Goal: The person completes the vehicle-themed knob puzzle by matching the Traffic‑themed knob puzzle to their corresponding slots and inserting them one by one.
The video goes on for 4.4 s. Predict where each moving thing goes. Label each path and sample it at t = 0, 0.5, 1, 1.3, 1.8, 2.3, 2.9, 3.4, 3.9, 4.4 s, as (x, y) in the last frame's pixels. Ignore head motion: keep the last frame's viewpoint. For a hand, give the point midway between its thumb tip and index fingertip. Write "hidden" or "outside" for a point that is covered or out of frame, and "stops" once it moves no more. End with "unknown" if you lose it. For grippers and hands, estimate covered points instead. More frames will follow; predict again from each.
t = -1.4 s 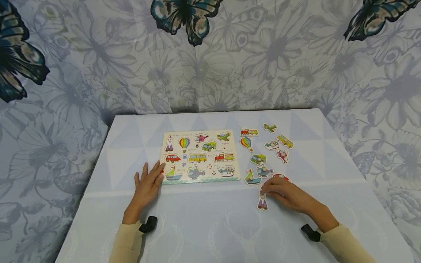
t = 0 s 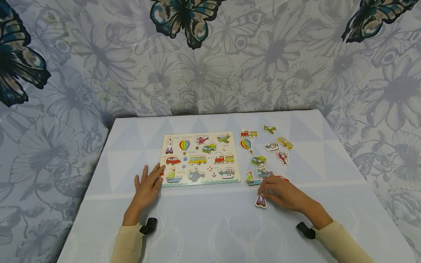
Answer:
rocket puzzle piece: (261, 199) (253, 187) (237, 175) (230, 171) (218, 162) (198, 154) (177, 149) (170, 148) stops
right hand: (262, 198) (254, 188) (236, 176) (229, 172) (216, 163) (195, 155) (173, 150) (167, 149) stops

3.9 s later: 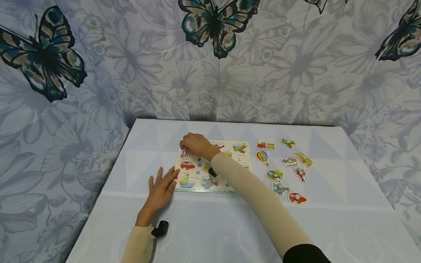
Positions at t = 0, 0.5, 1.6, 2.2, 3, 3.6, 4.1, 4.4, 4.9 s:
right hand: (182, 150) (182, 150) (184, 151) (188, 148) (231, 138) (255, 144) (266, 147) stops

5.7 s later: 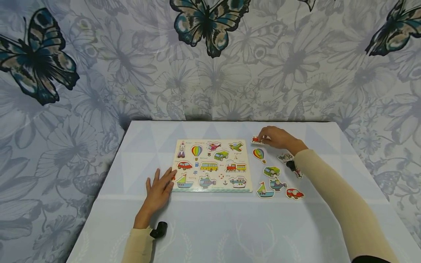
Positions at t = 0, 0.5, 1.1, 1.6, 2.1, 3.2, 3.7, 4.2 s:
red train puzzle piece: (261, 140) (256, 143) (249, 146) (241, 152) (237, 159) (234, 167) stops
right hand: (261, 143) (256, 145) (249, 149) (241, 155) (237, 162) (234, 171) stops

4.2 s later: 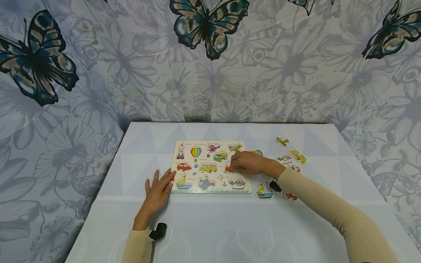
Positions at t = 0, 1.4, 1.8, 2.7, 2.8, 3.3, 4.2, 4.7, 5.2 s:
rainbow hot-air balloon puzzle piece: (258, 153) (258, 153) (257, 155) (257, 156) (257, 156) (257, 155) (252, 153) (243, 152) (234, 152)
right hand: (233, 172) (254, 155) (258, 157) (258, 160) (257, 160) (257, 160) (251, 155) (242, 154) (232, 154)

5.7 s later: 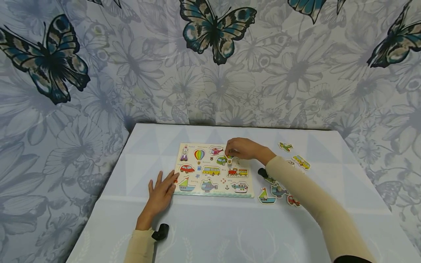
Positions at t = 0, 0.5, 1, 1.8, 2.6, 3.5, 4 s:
rainbow hot-air balloon puzzle piece: (229, 155) (220, 155) (210, 155) (199, 155) stops
right hand: (227, 157) (218, 157) (207, 157) (196, 157) (196, 158) (195, 157) (206, 151)

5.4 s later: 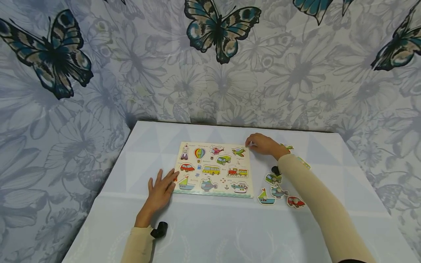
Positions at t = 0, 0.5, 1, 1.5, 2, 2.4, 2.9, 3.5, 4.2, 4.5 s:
green and yellow airplane puzzle piece: (288, 148) (288, 148) (288, 148) (288, 148) (287, 147) (286, 147) (286, 147) (281, 145) (267, 142) (261, 143)
right hand: (248, 148) (267, 148) (284, 148) (286, 149) (286, 150) (287, 149) (287, 149) (283, 146) (267, 143) (262, 145)

